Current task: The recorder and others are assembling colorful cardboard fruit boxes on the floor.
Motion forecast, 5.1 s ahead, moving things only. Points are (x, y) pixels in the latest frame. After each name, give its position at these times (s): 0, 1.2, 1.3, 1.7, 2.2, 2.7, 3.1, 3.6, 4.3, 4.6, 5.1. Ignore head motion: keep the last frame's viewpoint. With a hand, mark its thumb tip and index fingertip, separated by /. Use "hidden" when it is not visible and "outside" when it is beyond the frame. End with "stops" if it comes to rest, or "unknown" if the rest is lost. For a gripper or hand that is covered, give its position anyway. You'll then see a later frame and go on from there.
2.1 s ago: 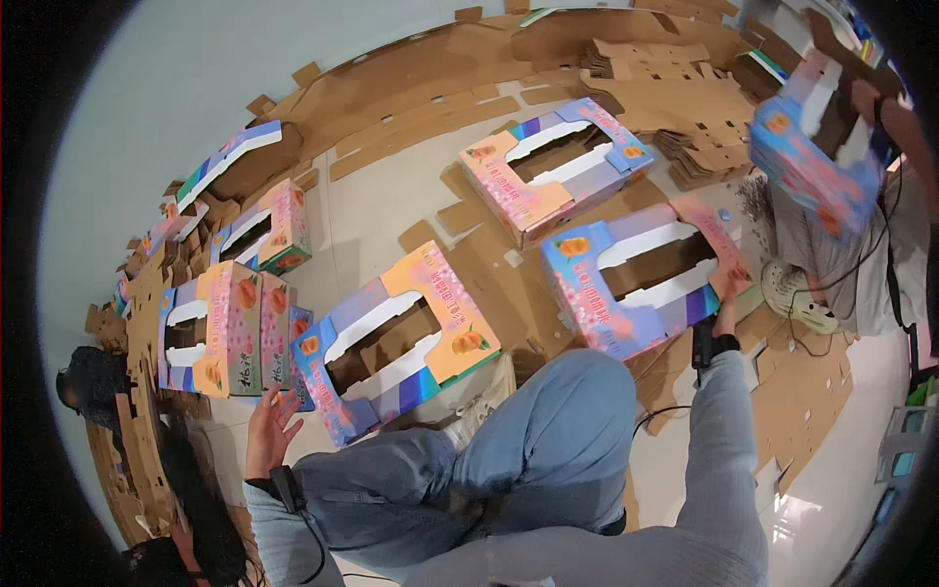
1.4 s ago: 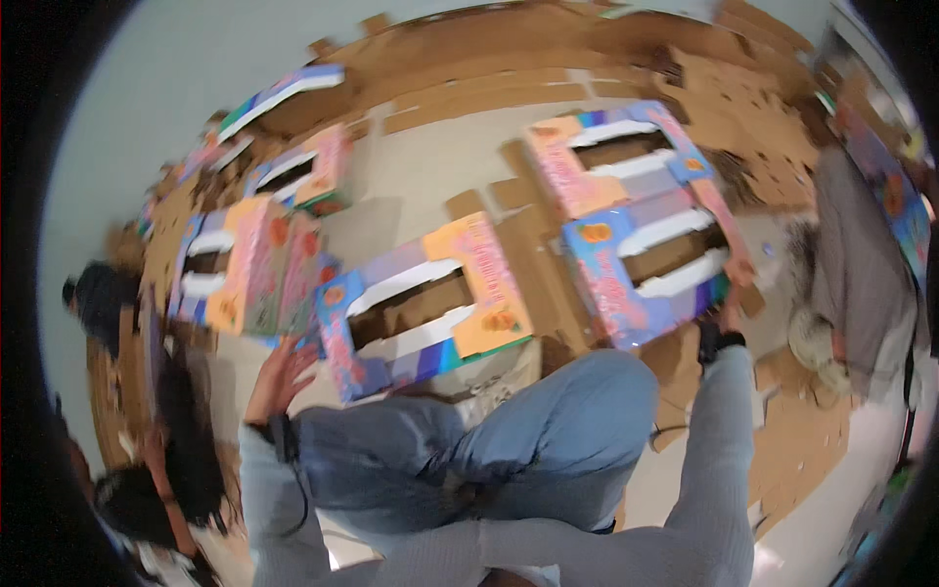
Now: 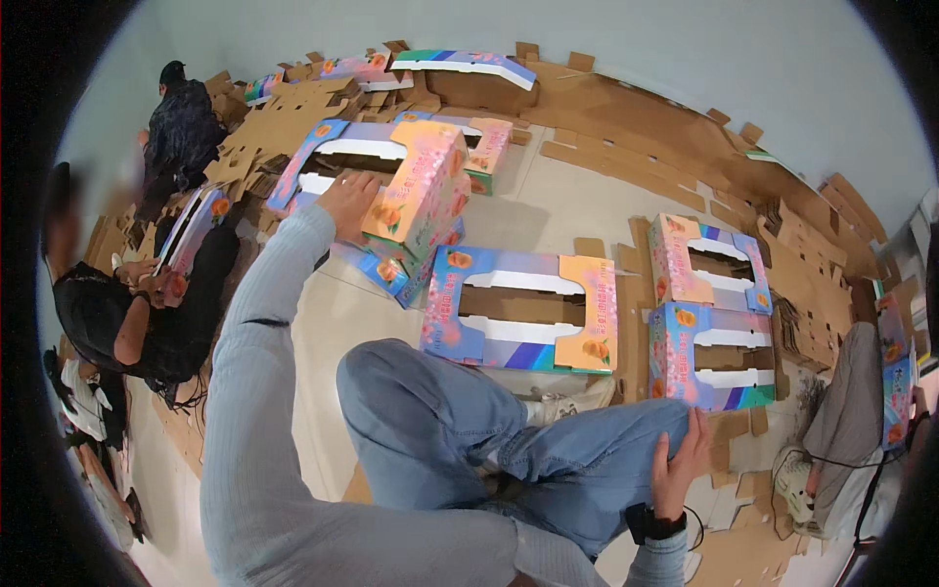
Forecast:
colorful cardboard fruit box: (374, 176) (497, 426) (493, 428) (487, 428) (487, 421) (485, 420) (486, 419) (481, 422) (505, 416) (500, 421) (490, 428)
left hand: (360, 243)/(377, 183) (584, 458)/(593, 426) (582, 463)/(593, 434) (575, 470)/(586, 440) (561, 464)/(557, 421) (569, 488)/(574, 456) (573, 484)/(580, 456) (575, 488)/(579, 458) (605, 477)/(612, 448) (599, 478)/(610, 451) (602, 499)/(608, 425)
right hand: (669, 438)/(695, 413) (585, 468)/(593, 431) (582, 472)/(591, 434) (579, 473)/(581, 440) (577, 474)/(581, 441) (570, 485)/(570, 457) (571, 483)/(575, 454) (573, 485)/(571, 456) (598, 481)/(593, 447) (591, 473)/(591, 447) (590, 479)/(587, 452)

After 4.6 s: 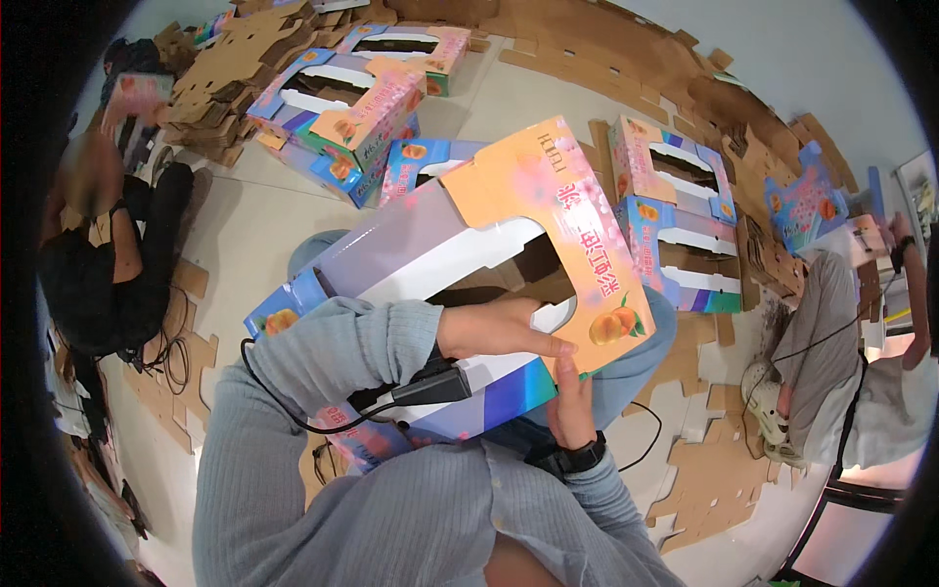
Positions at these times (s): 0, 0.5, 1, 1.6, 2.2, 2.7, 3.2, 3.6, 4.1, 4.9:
colorful cardboard fruit box: (461, 293) (451, 299) (452, 306) (458, 310) (487, 238) (489, 110) (483, 152) (489, 184) stops
left hand: (574, 348)/(581, 326) (581, 369)/(579, 287) (486, 276)/(471, 175) (481, 253)/(476, 177) (410, 158)/(419, 135) (424, 149)/(451, 142) (458, 194)/(464, 191) (476, 225)/(477, 223) (511, 254)/(515, 276) (540, 236)/(539, 230)
right hand: (563, 354)/(560, 330) (562, 363)/(555, 337) (564, 362)/(557, 339) (563, 367)/(559, 341) (627, 339)/(625, 300) (591, 318)/(583, 286) (547, 232)/(540, 228) (550, 243)/(543, 240) (549, 244)/(549, 258) (533, 253)/(542, 262)

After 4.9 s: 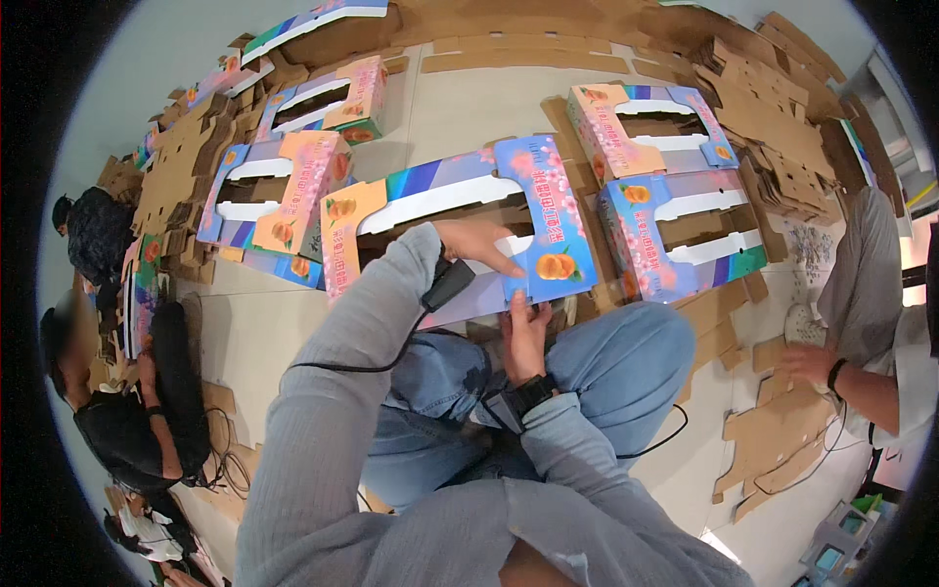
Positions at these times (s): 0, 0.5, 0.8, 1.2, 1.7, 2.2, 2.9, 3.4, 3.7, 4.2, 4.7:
colorful cardboard fruit box: (455, 235) (461, 233) (456, 238) (452, 235) (453, 236) (452, 233) (451, 237) (455, 235) (454, 231) (436, 219) (436, 205)
left hand: (518, 279)/(518, 265) (518, 278)/(511, 279) (519, 278)/(520, 279) (520, 280)/(514, 249) (500, 297)/(483, 236) (501, 320)/(482, 237) (495, 314)/(476, 239) (383, 282)/(355, 226) (385, 276)/(350, 220) (355, 245)/(344, 204) (347, 227)/(346, 192)
right hand: (518, 294)/(535, 290) (511, 299)/(532, 293) (515, 299)/(523, 291) (518, 293)/(522, 286) (518, 289)/(527, 279) (517, 290)/(524, 282) (521, 288)/(517, 282) (553, 347)/(547, 320) (581, 297)/(572, 270) (602, 365)/(603, 336) (612, 420)/(599, 405)

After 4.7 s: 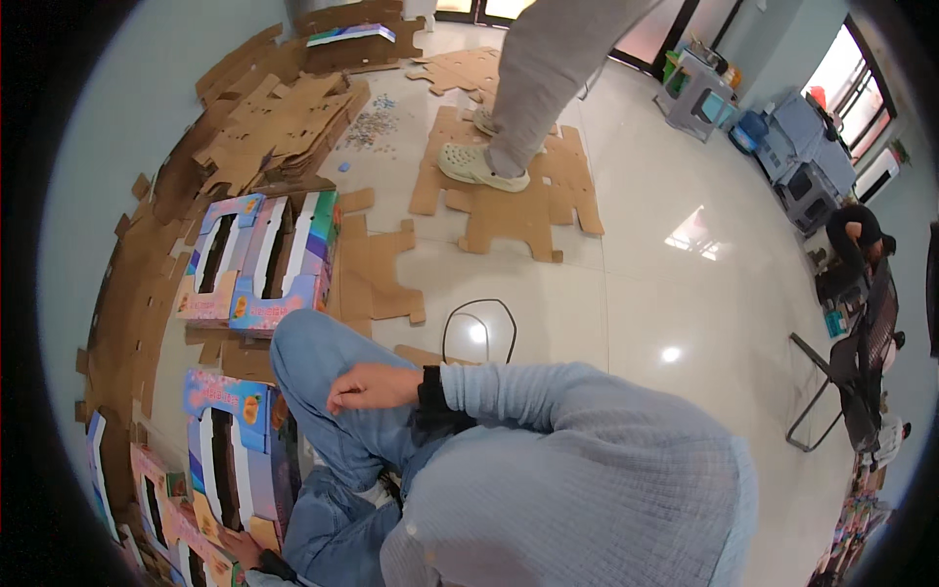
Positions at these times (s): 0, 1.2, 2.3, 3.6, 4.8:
colorful cardboard fruit box: (238, 462) (257, 452) (231, 412) (249, 455) (247, 453)
left hand: (241, 533)/(216, 522) (258, 526)/(233, 543) (257, 507)/(247, 513) (292, 522)/(249, 506) (291, 517)/(245, 508)
right hand: (341, 404)/(334, 409) (218, 404)/(208, 389) (232, 358)/(213, 354) (269, 428)/(250, 420) (566, 291)/(570, 288)

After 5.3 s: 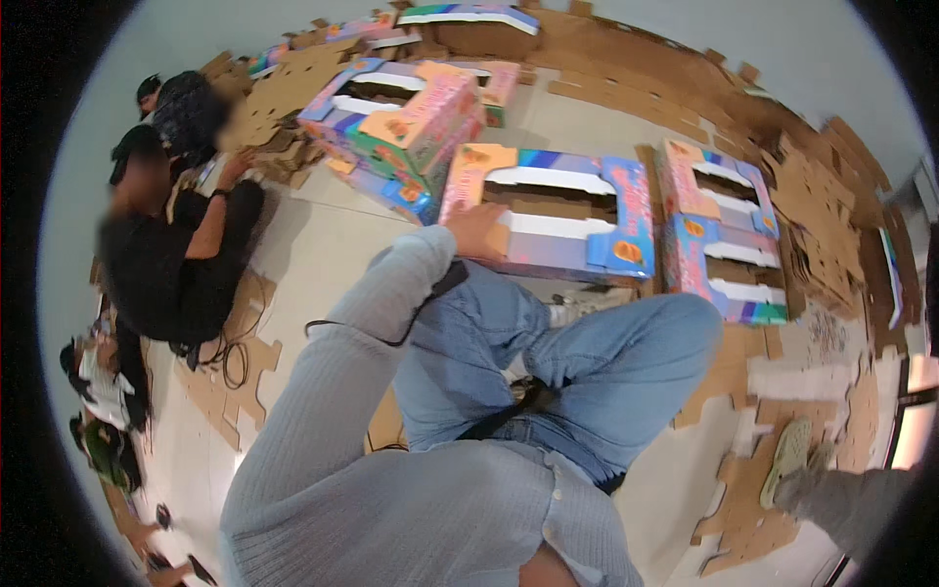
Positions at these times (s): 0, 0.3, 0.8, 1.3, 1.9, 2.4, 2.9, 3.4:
left hand: (500, 265)/(503, 208) (502, 263)/(503, 206) (311, 372)/(304, 368) (339, 404)/(320, 397) (477, 248)/(466, 193) (503, 282)/(516, 215) (496, 278)/(515, 211) (504, 273)/(517, 214)
right hand: (682, 473)/(680, 474) (664, 422)/(662, 423) (650, 476)/(645, 478) (712, 438)/(711, 435) (682, 277)/(681, 256) (686, 279)/(690, 259) (700, 524)/(699, 531) (726, 435)/(736, 434)

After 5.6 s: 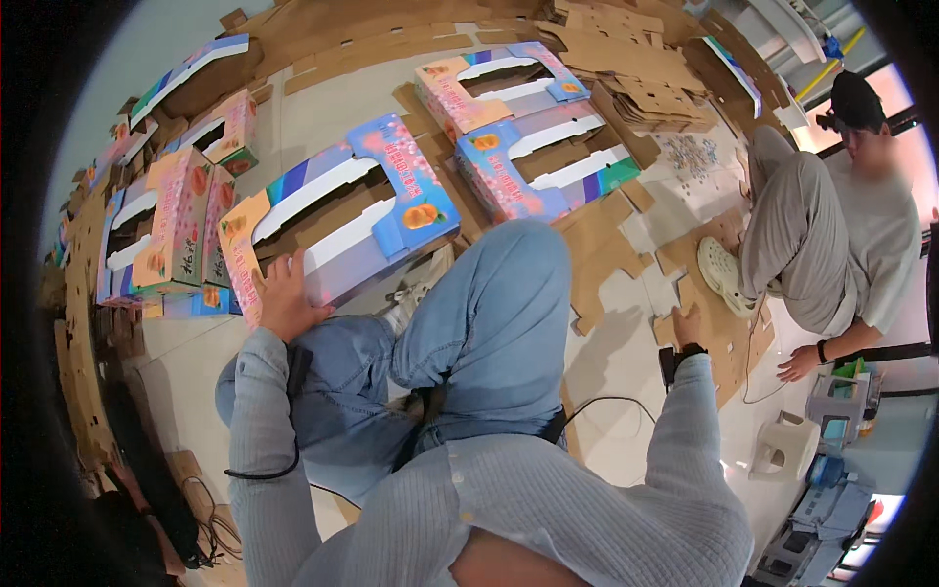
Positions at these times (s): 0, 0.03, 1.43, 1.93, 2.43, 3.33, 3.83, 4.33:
colorful cardboard fruit box: (550, 163) (550, 163) (550, 163) (550, 163) (552, 162) (556, 204) stops
colorful cardboard fruit box: (336, 222) (335, 222) (378, 131) (357, 172) (359, 164) (535, 130) (538, 131) (554, 143)
left hand: (325, 312)/(301, 249) (325, 312)/(301, 250) (344, 232)/(317, 163) (350, 258)/(320, 200) (350, 260)/(321, 202) (548, 180)/(530, 134) (496, 147)/(481, 157) (525, 174)/(513, 185)
right hand: (676, 314)/(695, 308) (672, 308)/(692, 301) (704, 301)/(696, 295) (684, 319)/(683, 315) (645, 157)/(660, 143) (596, 183)/(626, 173) (638, 165)/(620, 172) (614, 170)/(590, 186)

